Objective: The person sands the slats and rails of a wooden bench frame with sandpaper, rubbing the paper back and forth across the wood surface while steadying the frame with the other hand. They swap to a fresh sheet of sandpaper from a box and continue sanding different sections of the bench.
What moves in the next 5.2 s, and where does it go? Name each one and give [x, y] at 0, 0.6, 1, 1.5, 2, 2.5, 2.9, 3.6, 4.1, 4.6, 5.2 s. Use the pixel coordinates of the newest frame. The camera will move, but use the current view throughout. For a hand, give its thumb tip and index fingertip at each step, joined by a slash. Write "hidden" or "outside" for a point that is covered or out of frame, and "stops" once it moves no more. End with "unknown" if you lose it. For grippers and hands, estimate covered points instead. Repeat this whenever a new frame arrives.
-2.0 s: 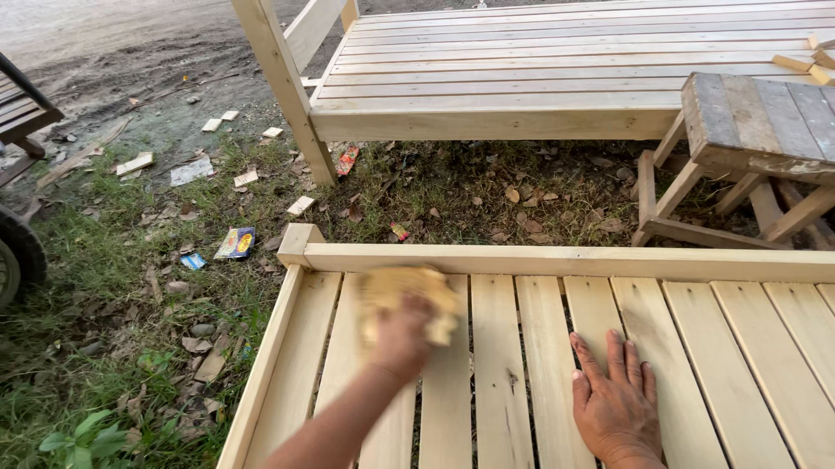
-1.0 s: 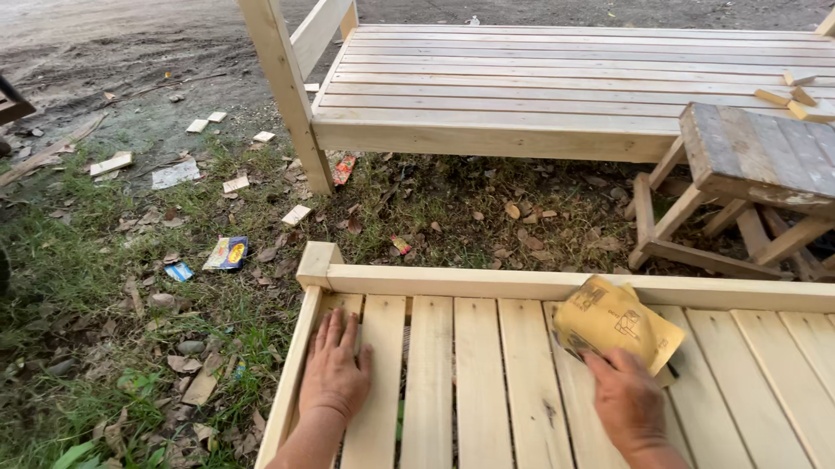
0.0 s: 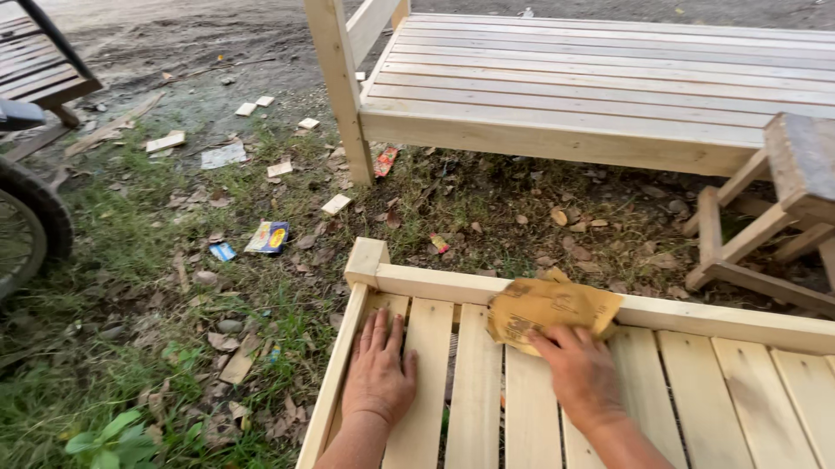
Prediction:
large tan-backed sandpaper sheet: [553, 313] [473, 295] [630, 304] [630, 312] [517, 304] [440, 292] [439, 289] [545, 314] stops
left hand: [414, 346]/[396, 310] [412, 346]/[396, 310] [415, 339]/[398, 304] [414, 336]/[397, 302] [414, 335]/[397, 303] [400, 342]/[392, 312] [404, 341]/[386, 312] [427, 324]/[390, 285] [448, 326]/[411, 295] [461, 340]/[459, 305] [452, 338]/[449, 292]
right hand: [547, 350]/[535, 338] [487, 319]/[473, 313] [620, 339]/[603, 329] [629, 336]/[608, 327] [536, 321]/[519, 317] [456, 310]/[446, 307] [450, 305]/[437, 299] [527, 358]/[522, 349] [520, 358]/[522, 345] stops

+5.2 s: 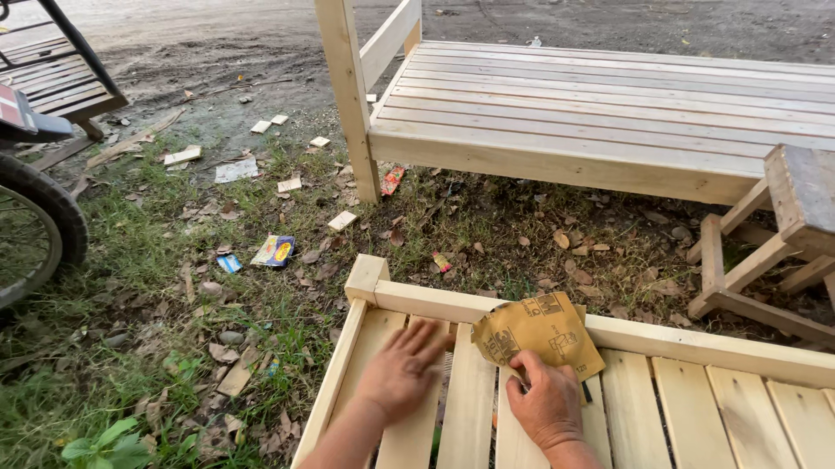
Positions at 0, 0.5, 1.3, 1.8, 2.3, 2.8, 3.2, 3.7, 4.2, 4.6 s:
large tan-backed sandpaper sheet: [539, 337] [537, 336] [459, 300] [453, 317] [674, 355] [556, 336] [625, 346] [773, 376] [807, 451] outside
left hand: [445, 356]/[443, 311] [419, 339]/[382, 312] [410, 369]/[374, 335] [410, 367]/[377, 334] stops
right hand: [513, 377]/[515, 365] [512, 376]/[515, 366] [442, 345]/[436, 335] [456, 330]/[447, 325] [673, 374]/[654, 359] [562, 350]/[547, 341] [624, 363]/[608, 354] [757, 391]/[739, 382] outside/[725, 410] outside

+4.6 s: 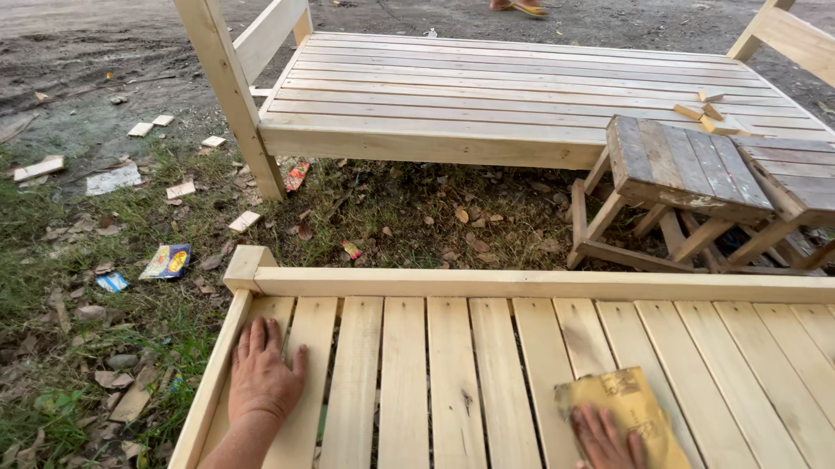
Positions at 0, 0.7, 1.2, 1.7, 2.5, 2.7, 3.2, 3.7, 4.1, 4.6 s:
large tan-backed sandpaper sheet: [621, 419] [612, 433] [619, 449] [612, 434] [649, 427] [674, 444] [730, 453] [709, 440] [597, 423] [601, 407]
small dark sandpaper piece: hidden outside outside outside outside outside [744, 437] [672, 463] outside [672, 456]
left hand: [300, 345]/[266, 316] [501, 388]/[467, 331] [531, 380]/[496, 331] [529, 380]/[494, 331] [537, 396]/[517, 342] outside/[600, 428] [574, 386]/[572, 390] [553, 366]/[560, 368] [556, 379]/[578, 374] [547, 366]/[568, 366]
right hand: [569, 437]/[576, 395] [632, 461]/[672, 424] outside/[681, 461] outside/[679, 449] [665, 443]/[652, 445] [725, 468]/[689, 450] outside/[744, 452] [806, 468]/[727, 428] [627, 434]/[609, 426] [633, 420]/[617, 409]

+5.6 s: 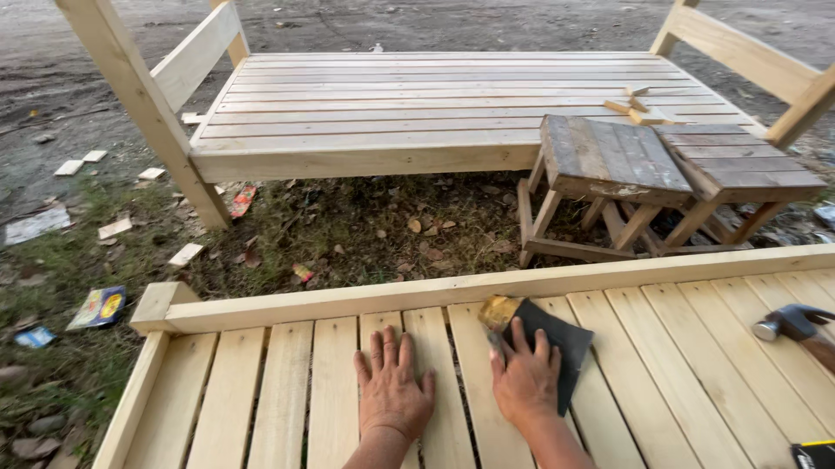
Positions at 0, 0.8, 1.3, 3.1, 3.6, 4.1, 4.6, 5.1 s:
large tan-backed sandpaper sheet: [532, 349] [549, 449] [547, 453] [544, 356] [550, 352] [618, 406] [627, 424] [708, 437]
small dark sandpaper piece: [538, 357] [578, 457] [583, 468] [553, 371] [555, 365] [627, 416] [643, 431] [729, 440]
left hand: [428, 371]/[401, 334] [430, 371]/[405, 334] [431, 372]/[405, 334] [430, 369]/[403, 333] [430, 369]/[403, 333] [450, 365]/[412, 324] [464, 370]/[451, 325] [496, 368]/[456, 320]
right hand: [497, 366]/[498, 336] [547, 466]/[540, 439] outside/[540, 440] [511, 384]/[510, 354] [514, 386]/[518, 353] [569, 432]/[574, 394] [582, 446]/[585, 409] [652, 445]/[662, 417]

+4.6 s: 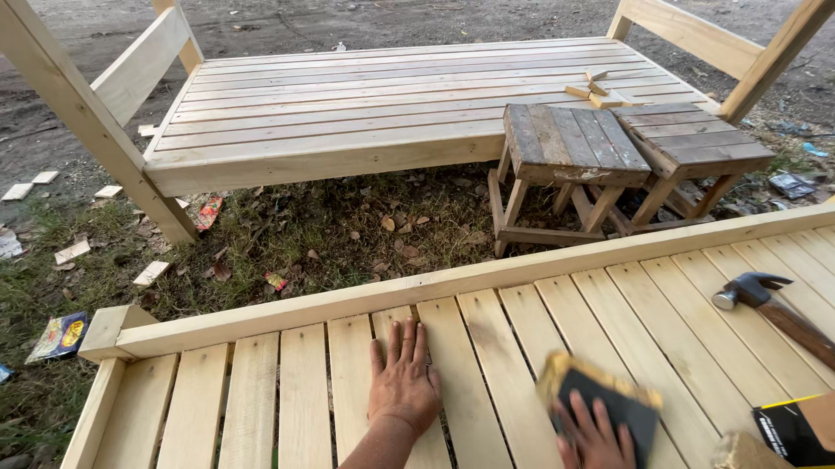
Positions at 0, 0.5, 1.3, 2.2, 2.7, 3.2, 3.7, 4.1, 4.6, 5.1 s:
large tan-backed sandpaper sheet: [599, 404] [675, 409] [705, 355] [744, 426] [748, 398] [729, 355] [728, 346] [730, 347] [726, 337] [722, 340]
small dark sandpaper piece: [603, 413] [677, 415] [703, 361] [745, 434] [749, 406] [727, 363] [726, 353] [729, 355] [725, 345] [721, 348]
short wooden block: [749, 453] [774, 455] hidden hidden hidden hidden hidden hidden hidden hidden
left hand: [435, 368]/[419, 323] [464, 363]/[422, 318] unknown
right hand: [558, 430]/[559, 393] [625, 422]/[633, 393] [657, 360]/[665, 347] [689, 439]/[696, 405] [708, 412]/[707, 399] [692, 367]/[700, 350] [680, 354]/[691, 335] [683, 357]/[694, 340] [683, 348]/[687, 337] [676, 348]/[679, 337]

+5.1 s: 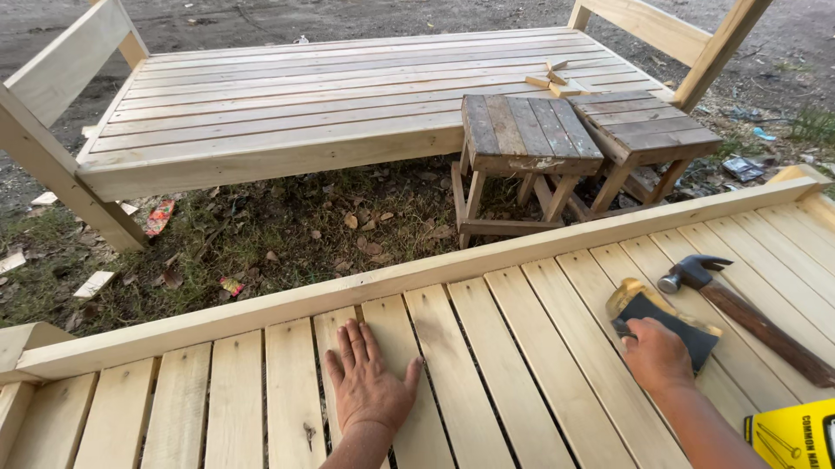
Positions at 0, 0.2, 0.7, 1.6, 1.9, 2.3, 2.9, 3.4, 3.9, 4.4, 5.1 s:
large tan-backed sandpaper sheet: [663, 324] [659, 332] [658, 320] [669, 326] [671, 339] [673, 340] [667, 330] [662, 318] stops
small dark sandpaper piece: [661, 332] [658, 340] [657, 327] [668, 334] [670, 346] [672, 348] [665, 337] [661, 326] stops
right hand: [620, 335]/[624, 323] [620, 348]/[625, 334] [617, 336]/[624, 321] [626, 339]/[635, 330] [629, 356]/[636, 339] [629, 354]/[633, 343] [624, 341]/[628, 326] [620, 332]/[624, 317] [615, 329]/[620, 314] [618, 333]/[622, 320] [621, 335]/[624, 318]

